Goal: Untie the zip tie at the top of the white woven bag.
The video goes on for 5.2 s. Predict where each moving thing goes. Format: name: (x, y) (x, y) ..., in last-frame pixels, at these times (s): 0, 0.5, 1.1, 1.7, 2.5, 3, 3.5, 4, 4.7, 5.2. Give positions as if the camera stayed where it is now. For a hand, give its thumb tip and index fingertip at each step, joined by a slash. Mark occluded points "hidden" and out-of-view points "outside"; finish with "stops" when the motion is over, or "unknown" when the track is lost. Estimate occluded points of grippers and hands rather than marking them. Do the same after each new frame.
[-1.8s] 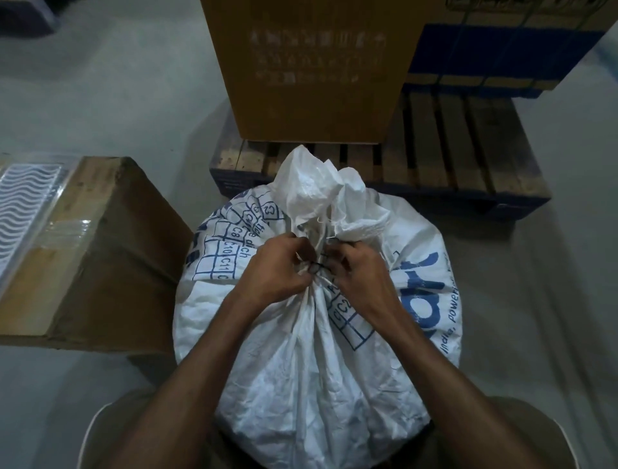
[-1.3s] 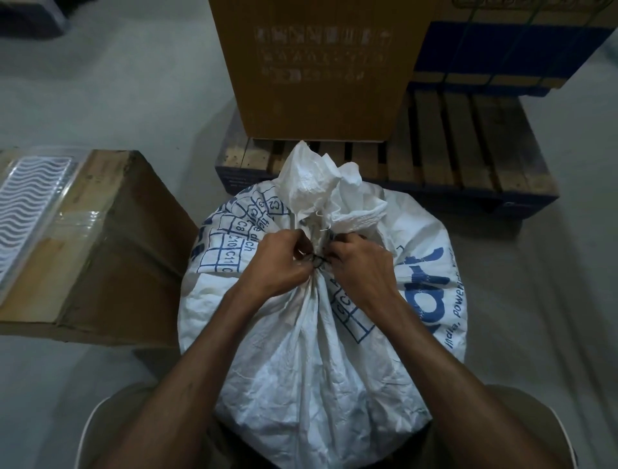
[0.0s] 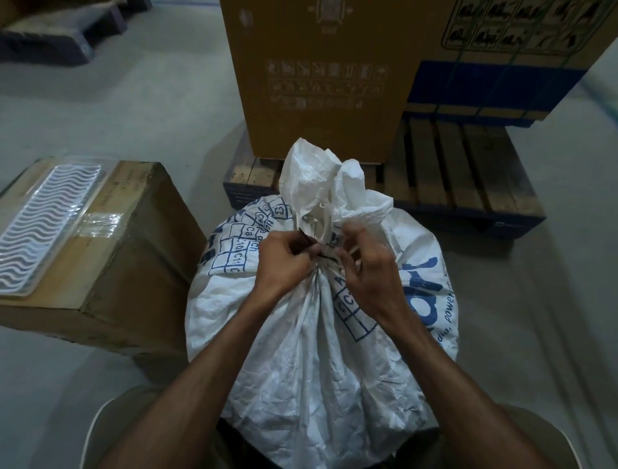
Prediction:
left hand: (319, 246)/(320, 244) (304, 253)/(313, 248) (318, 263)/(325, 255) (309, 254)/(327, 248) (313, 262)/(312, 251) (327, 260)/(320, 256) (327, 254)/(322, 259) (333, 253)/(321, 257) (325, 259)/(309, 263) (314, 257)/(303, 260)
right hand: (341, 249)/(340, 234) (326, 263)/(322, 252) (332, 244)/(327, 249) (337, 258)/(335, 247) (330, 260)/(326, 265) (328, 257)/(326, 262) (331, 260)/(328, 260) (333, 260)/(329, 261) (333, 262)/(325, 255) (344, 251)/(339, 243)

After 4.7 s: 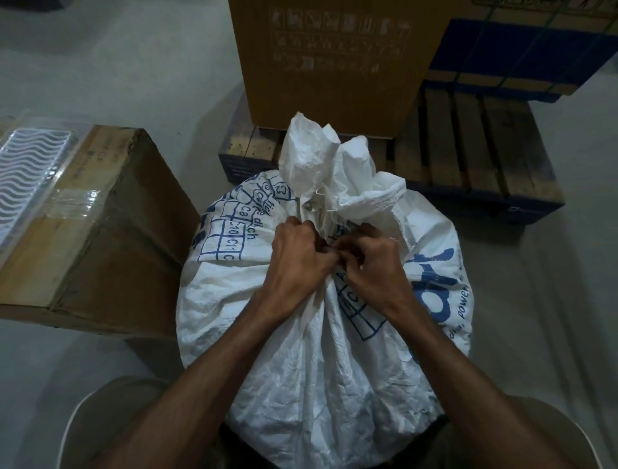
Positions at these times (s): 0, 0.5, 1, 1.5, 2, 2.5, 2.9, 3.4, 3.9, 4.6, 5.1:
black zip tie: (338, 249) (338, 251) (332, 250) (331, 252) (329, 250) (337, 242) (333, 243) (333, 245) (320, 235) (320, 248) (328, 244)
left hand: (338, 251)/(319, 254) (324, 247)/(311, 249) (324, 246)/(312, 254) (333, 252)/(327, 249) (338, 246)/(331, 241) (334, 239)/(328, 236) (330, 242)/(327, 236) (326, 235)/(312, 240) (295, 217)/(286, 222) (321, 247)/(324, 238) (308, 240)/(327, 229)
right hand: (345, 253)/(337, 244) (359, 241)/(353, 232) (341, 255)/(341, 246) (339, 258)/(345, 261) (337, 251)/(340, 249) (352, 254)/(349, 243) (341, 251)/(336, 247) (337, 254)/(333, 246) (340, 241)/(337, 235) (334, 249)/(333, 247) (342, 244)/(340, 246)

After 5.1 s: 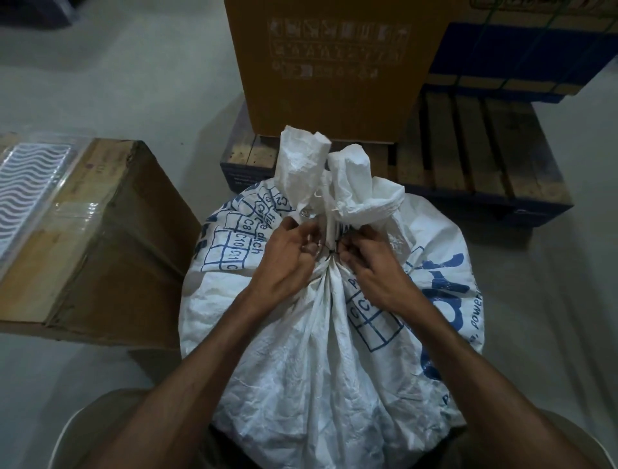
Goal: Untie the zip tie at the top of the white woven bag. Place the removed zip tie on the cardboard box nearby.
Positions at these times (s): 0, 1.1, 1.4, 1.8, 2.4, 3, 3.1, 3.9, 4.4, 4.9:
white woven bag: (330, 311) (330, 315) (330, 320) (332, 353) (318, 421) stops
black zip tie: (328, 252) (310, 247) (310, 248) (309, 275) outside (13, 400) outside outside outside outside
left hand: (308, 249)/(327, 238) (302, 234)/(288, 218) (301, 231)/(298, 219) (312, 274)/(314, 266) outside outside outside outside outside (57, 388)/(60, 352)
right hand: (343, 252)/(341, 255) (335, 258)/(340, 258) (344, 260)/(347, 259) (377, 274)/(375, 272) outside (84, 298)/(109, 277) (66, 248)/(72, 241) (20, 162)/(19, 151) (17, 190)/(20, 177) (146, 345)/(153, 332)

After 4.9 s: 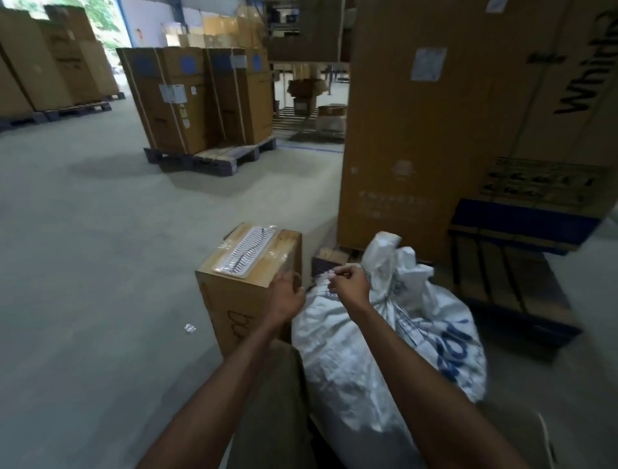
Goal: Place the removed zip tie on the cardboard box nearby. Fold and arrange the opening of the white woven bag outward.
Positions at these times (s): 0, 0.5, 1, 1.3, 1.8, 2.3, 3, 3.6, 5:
white woven bag: (386, 353) (374, 362) (370, 375) (369, 372) (372, 355) (375, 359) (378, 363) (373, 355) (366, 374)
left hand: (303, 288)/(301, 281) (367, 310)/(366, 302) (389, 289)/(382, 280) (381, 301)/(379, 306) (350, 316)/(356, 317) (329, 324)/(335, 329) (354, 337)/(364, 347) (369, 325)/(380, 325) (363, 295)/(364, 269)
right hand: (331, 280)/(334, 277) (405, 313)/(405, 308) (391, 290)/(402, 295) (398, 311)/(398, 307) (397, 306)/(412, 275) (373, 284)/(370, 271) (408, 313)/(396, 296) (399, 304)/(391, 289) (413, 314)/(409, 293)

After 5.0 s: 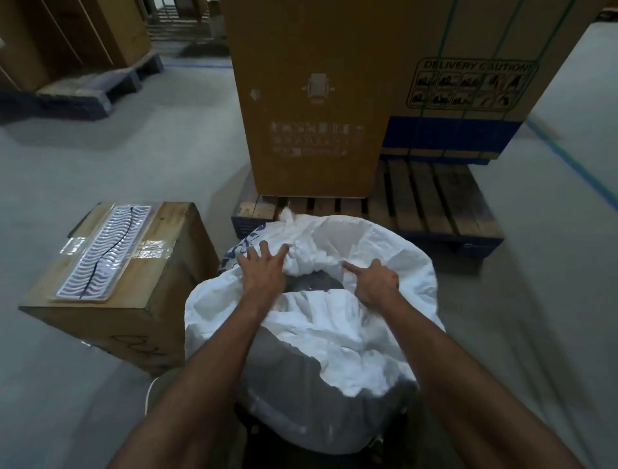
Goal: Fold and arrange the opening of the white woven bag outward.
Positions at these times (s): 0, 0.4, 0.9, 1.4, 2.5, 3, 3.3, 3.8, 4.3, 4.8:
white woven bag: (314, 329) (334, 346) (330, 355) (330, 333) (337, 416) (318, 366) (321, 355) (321, 365) (327, 375) (328, 366)
left hand: (288, 277)/(285, 242) (236, 301)/(253, 254) (290, 289)/(289, 265) (276, 248)/(256, 230) (267, 290)/(271, 284) (296, 251)/(273, 223) (286, 253)/(286, 242) (330, 246)/(331, 226) (327, 243)/(327, 257) (322, 261)/(308, 275)
right hand: (351, 286)/(344, 259) (409, 278)/(432, 269) (366, 294)/(358, 272) (355, 256)/(357, 224) (385, 295)/(394, 297) (346, 244)/(350, 246) (346, 262)/(373, 253) (360, 251)/(334, 243) (345, 274)/(348, 269) (339, 269)/(352, 259)

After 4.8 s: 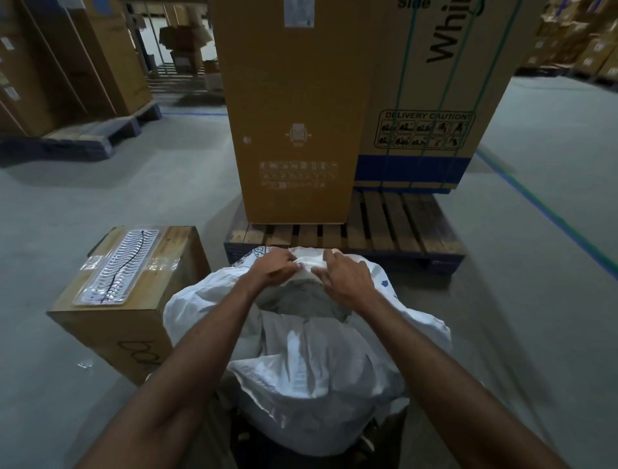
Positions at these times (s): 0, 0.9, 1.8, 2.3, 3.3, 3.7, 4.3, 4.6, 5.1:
white woven bag: (307, 346) (304, 348) (310, 347) (307, 344) (306, 340) (306, 332) (305, 325) (307, 330) (302, 336)
left hand: (301, 264)/(291, 276) (337, 264)/(334, 274) (349, 264)/(344, 266) (356, 260)/(351, 268) (362, 259)/(354, 268) (362, 248)/(352, 258) (387, 254)/(375, 261) (390, 251)/(373, 256) (335, 293)/(342, 272)
right hand: (313, 267)/(324, 261) (340, 260)/(339, 273) (365, 251)/(362, 270) (368, 254)/(364, 275) (363, 269)/(381, 284) (371, 293)/(392, 279) (410, 270)/(404, 285) (387, 278)/(394, 287) (389, 272)/(386, 266)

